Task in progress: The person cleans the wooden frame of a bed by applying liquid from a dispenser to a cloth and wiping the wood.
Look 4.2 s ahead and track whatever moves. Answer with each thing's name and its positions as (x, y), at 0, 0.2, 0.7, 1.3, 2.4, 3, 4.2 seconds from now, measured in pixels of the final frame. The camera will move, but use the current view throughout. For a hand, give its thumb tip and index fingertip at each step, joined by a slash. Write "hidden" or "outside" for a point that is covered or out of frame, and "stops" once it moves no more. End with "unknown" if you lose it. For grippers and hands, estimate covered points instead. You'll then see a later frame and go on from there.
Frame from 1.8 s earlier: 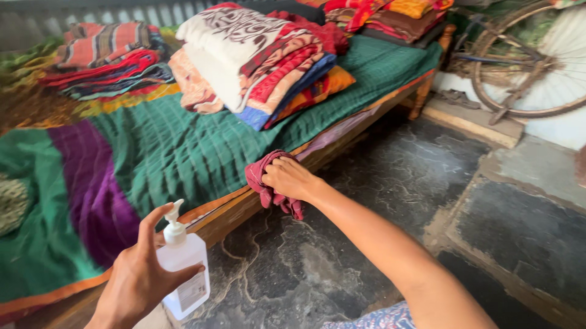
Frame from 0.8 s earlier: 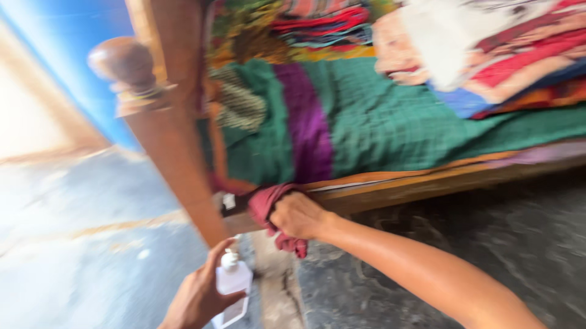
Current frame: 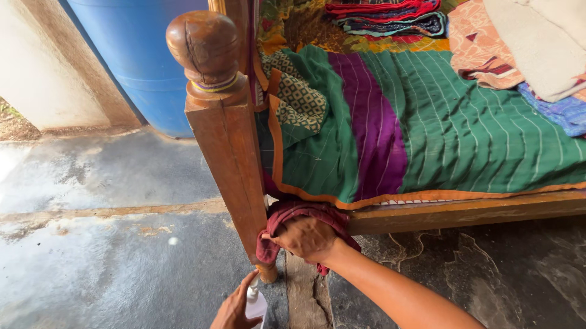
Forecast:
white pump bottle: (255, 307) (259, 300) (247, 326) stops
maroon cleaning cloth: (302, 224) (301, 224) (304, 224) (313, 221) (306, 220) (335, 223) (359, 226)
left hand: (262, 319)/(255, 268) (267, 317)/(259, 272) (253, 319)/(246, 260) (279, 181)/(219, 130) (277, 183)/(216, 136) (276, 183)/(218, 135) (348, 186)/(390, 153)
right hand: (269, 242)/(288, 236) (273, 236)/(278, 231) (271, 236)/(285, 232) (299, 236)/(301, 236) (280, 238)/(284, 228) (326, 234)/(329, 229) (351, 238)/(351, 241)

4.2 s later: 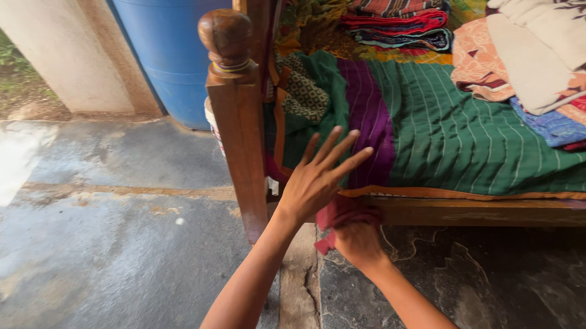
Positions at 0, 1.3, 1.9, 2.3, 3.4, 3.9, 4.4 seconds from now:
maroon cleaning cloth: (345, 219) (335, 224) (497, 236) (362, 229) (398, 226) (356, 225) (378, 224)
left hand: (334, 177)/(368, 148) (332, 196)/(360, 145) (336, 193)/(361, 144) (332, 192)/(362, 145) (309, 265)/(318, 263) (269, 313)/(229, 297) (255, 300)/(229, 292)
right hand: (337, 229)/(337, 232) (338, 250)/(336, 252) (452, 231)/(455, 226) (364, 237)/(361, 228) (405, 212)/(399, 201) (351, 225)/(360, 228) (363, 189)/(370, 188)

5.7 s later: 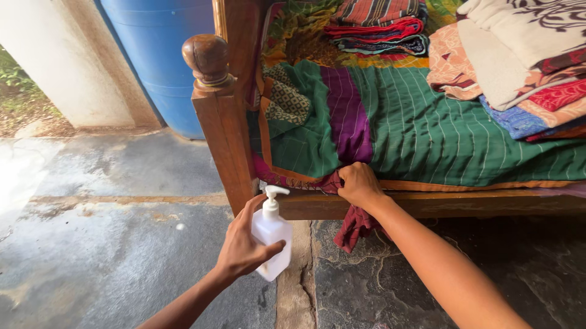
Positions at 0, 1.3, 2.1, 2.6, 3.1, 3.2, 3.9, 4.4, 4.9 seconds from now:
white pump bottle: (272, 239) (326, 208) (253, 221) (237, 237) (240, 241) (240, 241) (241, 241) (252, 241) (264, 240)
left hand: (280, 245)/(263, 194) (310, 211)/(285, 155) (270, 218)/(268, 171) (258, 224)/(253, 180) (258, 232)/(259, 185) (258, 232)/(259, 185) (264, 230)/(262, 181) (274, 227)/(271, 178) (287, 225)/(284, 174)
right hand: (346, 184)/(354, 183) (332, 190)/(336, 186) (343, 188)/(353, 185) (343, 187)/(353, 186) (346, 187)/(356, 187) stops

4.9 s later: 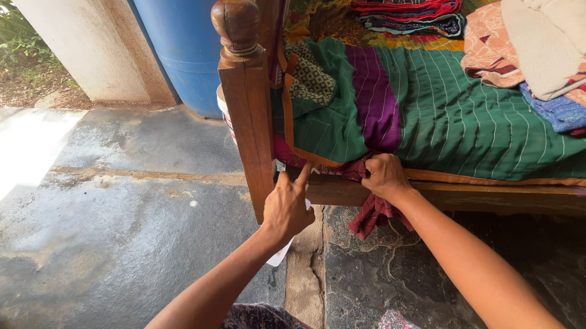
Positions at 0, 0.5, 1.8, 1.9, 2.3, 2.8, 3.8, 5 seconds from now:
white pump bottle: (289, 226) (291, 223) (241, 231) (242, 230) (252, 222) (252, 215) (239, 204) (242, 211)
maroon cleaning cloth: (373, 206) (374, 204) (359, 205) (366, 205) (317, 190) (311, 187) (304, 190) (453, 211)
left hand: (306, 211)/(305, 159) (309, 208)/(306, 158) (256, 223)/(249, 167) (256, 223)/(250, 167) (268, 221)/(261, 165) (270, 207)/(259, 155) (258, 198)/(246, 143) (260, 207)/(251, 151)
right hand: (369, 172)/(379, 174) (369, 174)/(381, 174) (370, 200)/(371, 200) (372, 203)/(374, 203) (326, 201)/(326, 202) (320, 195)/(317, 193) (305, 196)/(299, 190) (467, 206)/(467, 199)

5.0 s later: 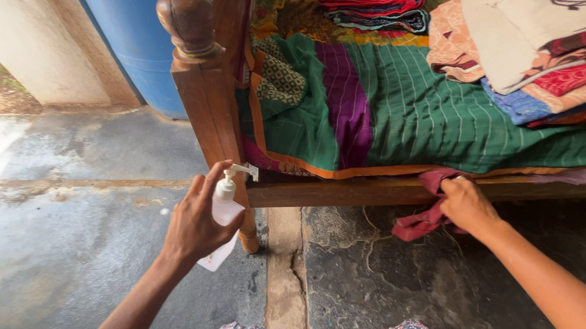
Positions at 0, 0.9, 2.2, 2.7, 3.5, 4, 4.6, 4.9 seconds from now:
white pump bottle: (223, 222) (240, 226) (207, 240) (240, 246) (183, 270) (191, 261) (170, 265) (176, 269)
maroon cleaning cloth: (432, 203) (305, 209) (316, 203) (286, 211) (281, 193) stops
left hand: (242, 216)/(229, 158) (260, 219)/(245, 163) (231, 227)/(200, 168) (262, 228)/(214, 167) (208, 251)/(160, 203) (216, 247)/(169, 195) (194, 252)/(155, 203) (200, 254)/(162, 208)
right hand: (445, 198)/(445, 191) (308, 203)/(306, 203) (299, 214)/(301, 211) (253, 231)/(253, 206) (263, 202)/(264, 205) (269, 204)/(272, 201) (286, 186)/(285, 183) (271, 200)/(267, 197)

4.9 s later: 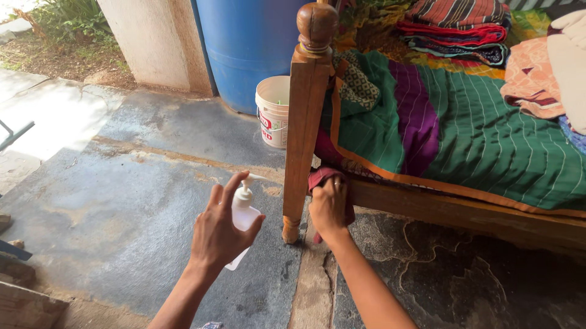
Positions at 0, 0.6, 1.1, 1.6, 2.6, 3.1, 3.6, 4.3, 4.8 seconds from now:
white pump bottle: (242, 226) (231, 221) (240, 219) (246, 218) (306, 208) (336, 211) (306, 215) (258, 221) (296, 223)
maroon cleaning cloth: (330, 187) (323, 188) (327, 189) (339, 194) (407, 217) (462, 227) (418, 227) (327, 204) (363, 216)
left hand: (261, 220)/(243, 172) (249, 214)/(224, 165) (260, 212)/(235, 162) (265, 213)/(244, 163) (327, 208)/(317, 155) (354, 214)/(350, 157) (324, 220)/(317, 163) (275, 223)/(266, 175) (311, 216)/(301, 172)
right hand: (321, 194)/(318, 190) (332, 181)/(333, 177) (337, 185)/(329, 178) (347, 188)/(338, 188) (410, 217)/(413, 212) (454, 231)/(467, 207) (389, 215)/(398, 217) (321, 208)/(312, 203) (365, 228)/(364, 211)

